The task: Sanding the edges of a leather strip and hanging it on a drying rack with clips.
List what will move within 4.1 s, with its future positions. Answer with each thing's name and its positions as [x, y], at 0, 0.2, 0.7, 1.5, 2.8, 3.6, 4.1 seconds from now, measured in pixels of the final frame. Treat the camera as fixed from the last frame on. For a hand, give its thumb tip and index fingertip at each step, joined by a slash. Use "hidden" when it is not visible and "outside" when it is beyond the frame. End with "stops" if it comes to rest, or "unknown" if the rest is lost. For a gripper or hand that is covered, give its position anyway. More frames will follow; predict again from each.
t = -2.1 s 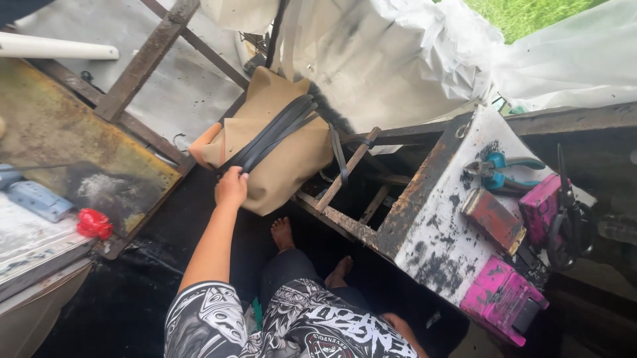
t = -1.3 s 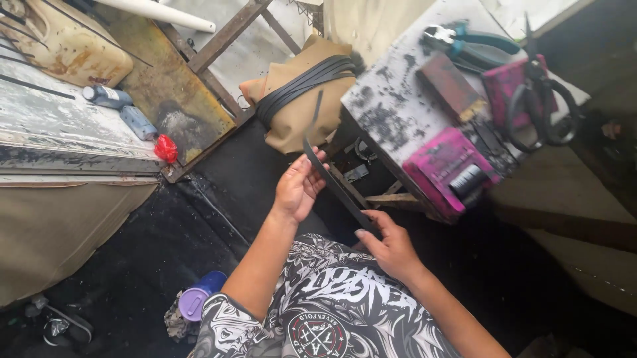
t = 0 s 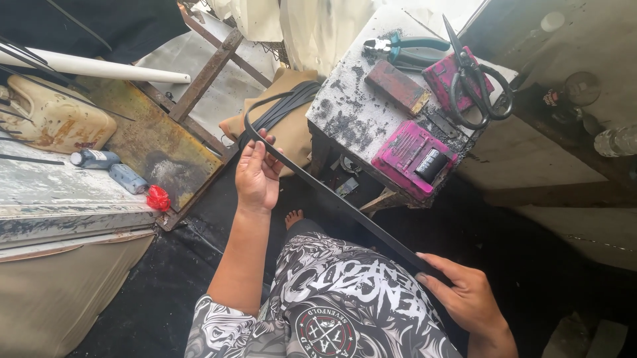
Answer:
black leather strip: [318, 187] [327, 189] [323, 188] [329, 193] [331, 187] [338, 204] [321, 210]
left hand: [258, 144]/[263, 132] [253, 138]/[257, 126] [247, 134]/[249, 121] [256, 133]/[259, 129] [248, 130]/[249, 118] [219, 127]/[220, 118] [172, 147]/[181, 144]
right hand: [422, 281]/[420, 256] [431, 288]/[433, 264] [456, 296]/[439, 285] [464, 299]/[447, 299] [473, 305]/[464, 295] [484, 326]/[479, 315] [490, 306]/[485, 294]

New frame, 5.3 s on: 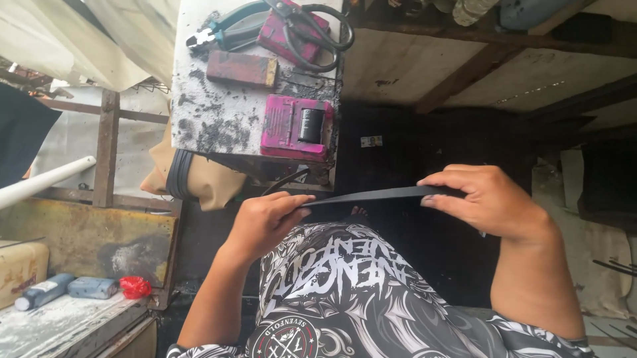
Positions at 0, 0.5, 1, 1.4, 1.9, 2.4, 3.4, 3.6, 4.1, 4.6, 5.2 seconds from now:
black leather strip: [363, 196] [364, 192] [356, 207] [369, 193] [349, 188] [344, 197] [356, 204] [351, 212] [358, 210] [407, 170] [398, 200]
reddish-brown sanding block: [242, 69] [242, 69] [242, 69] [242, 69] [242, 69] [242, 69] [242, 69] [235, 68] [337, 68] [444, 150] [434, 179]
left hand: [306, 211]/[311, 198] [280, 212]/[286, 198] [320, 218]/[331, 211] [319, 212]/[328, 217] [345, 216]/[350, 214] [326, 194]/[330, 184] [346, 219]/[354, 194] [346, 219]/[353, 195] [356, 210]/[360, 193] [402, 184]/[411, 149] [399, 198]/[412, 162]
right hand: [428, 205]/[420, 186] [453, 194]/[440, 177] [394, 196]/[381, 191] [428, 167]/[410, 164] [379, 179]/[377, 145] [363, 208]/[360, 201] [331, 113]/[323, 99] [251, 82]/[248, 56] [355, 66]/[332, 74] [441, 174]/[459, 144] [431, 218]/[434, 190]

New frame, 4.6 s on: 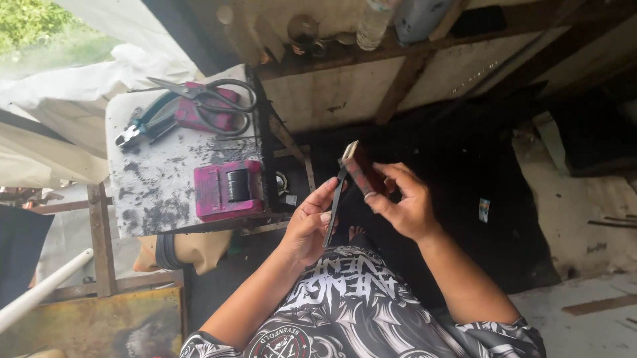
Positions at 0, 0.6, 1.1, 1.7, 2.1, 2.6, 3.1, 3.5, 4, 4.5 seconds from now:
black leather strip: [335, 201] [332, 231] [325, 238] [330, 227] [333, 229] [318, 220] [323, 215] [325, 218] [324, 224] [344, 225]
reddish-brown sanding block: [364, 173] [351, 205] [337, 214] [373, 181] [351, 210] [347, 205] [331, 256] [376, 186] [367, 178] [365, 190]
left hand: [331, 215]/[336, 179] [331, 230]/[339, 192] [320, 237]/[329, 198] [323, 238]/[328, 211] [322, 223]/[321, 215] [318, 229]/[316, 197] [322, 239]/[324, 196] [314, 249]/[326, 200] [303, 250]/[318, 238] [333, 225]/[341, 221]
right hand: [365, 196]/[374, 165] [354, 245]/[350, 218] [344, 253]/[335, 225] [373, 198]/[381, 176] [353, 229]/[357, 201] [352, 224]/[356, 197] [343, 266]/[334, 241] [369, 202]/[368, 174] [369, 201]/[361, 180] [377, 216]/[363, 187]

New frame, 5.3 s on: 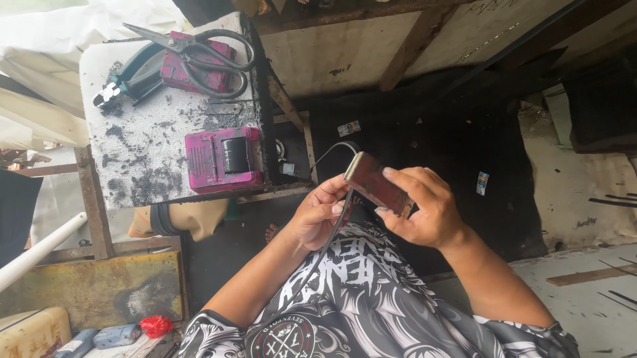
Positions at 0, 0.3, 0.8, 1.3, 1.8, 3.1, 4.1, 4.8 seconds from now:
black leather strip: [345, 209] [346, 210] [347, 210] [342, 213] [351, 202] [343, 219] [355, 209] [365, 211]
reddish-brown sanding block: [379, 185] [374, 197] [371, 195] [369, 192] [389, 149] [374, 201] [385, 164] [393, 193]
left hand: [343, 208]/[354, 179] [344, 211]/[355, 181] [345, 209]/[356, 179] [342, 209]/[352, 176] [341, 223]/[357, 183] [347, 212]/[356, 185] [336, 234]/[350, 209] [358, 203]/[359, 195]
right hand: [380, 212]/[383, 174] [379, 232]/[372, 201] [375, 236]/[366, 202] [374, 229]/[364, 201] [394, 177]/[388, 133] [383, 218]/[384, 181] [401, 188]/[385, 154] [397, 228]/[387, 174]

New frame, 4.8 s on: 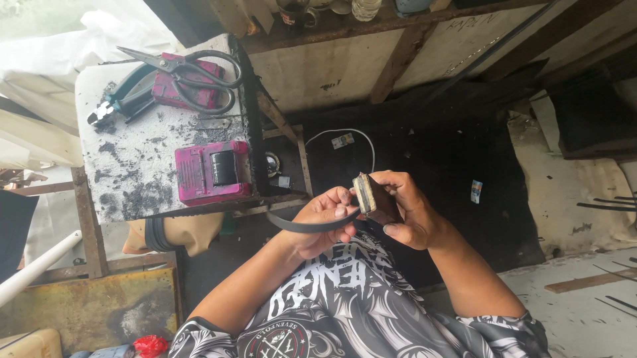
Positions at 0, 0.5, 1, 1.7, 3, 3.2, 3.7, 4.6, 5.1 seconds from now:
black leather strip: [350, 218] [349, 204] [341, 232] [346, 217] [302, 219] [277, 223] [237, 263] [300, 215] [321, 224]
reddish-brown sanding block: [376, 199] [390, 170] [365, 207] [399, 172] [343, 204] [325, 167] [121, 140] [131, 151] [131, 151]
left hand: [345, 211]/[346, 203] [347, 223]/[355, 189] [341, 229]/[352, 191] [321, 268]/[338, 225] [310, 237]/[319, 246] [282, 249]/[293, 241] [227, 272]/[241, 279] [272, 223]/[286, 230] [313, 232]/[319, 224]
right hand: [380, 233]/[369, 181] [392, 197]/[398, 157] [372, 232]/[372, 195] [411, 189]/[398, 167] [355, 240]/[341, 196] [323, 199]/[316, 153] [131, 161]/[113, 124] [328, 210]/[322, 202] [336, 207]/[334, 213]

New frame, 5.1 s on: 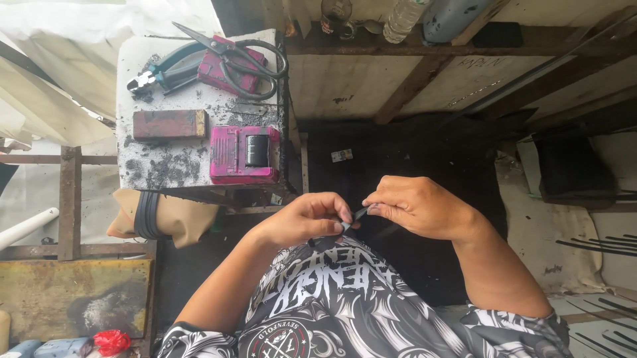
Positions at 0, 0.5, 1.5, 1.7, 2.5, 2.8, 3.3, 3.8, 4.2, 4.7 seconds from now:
black leather strip: [353, 218] [357, 217] [345, 211] [334, 209] [329, 190] [363, 171] [369, 184] [364, 187] [352, 211] [366, 184]
reddish-brown sanding block: [170, 124] [170, 124] [170, 124] [170, 124] [372, 127] [367, 196] [372, 207] [367, 214] [388, 188] [373, 212]
left hand: [343, 225]/[351, 218] [343, 232]/[358, 207] [336, 225]/[350, 194] [326, 225]/[337, 193] [321, 204]/[337, 168] [342, 201]/[357, 170] [349, 207]/[365, 176] [349, 212]/[364, 180] stops
right hand: [373, 203]/[367, 209] [384, 202]/[377, 194] [326, 163]/[316, 150] [228, 147]/[219, 127] [365, 152]/[379, 118] [374, 213]/[377, 186] [387, 225]/[382, 202] [384, 235]/[378, 211] [391, 214]/[393, 190] [382, 223]/[381, 200]

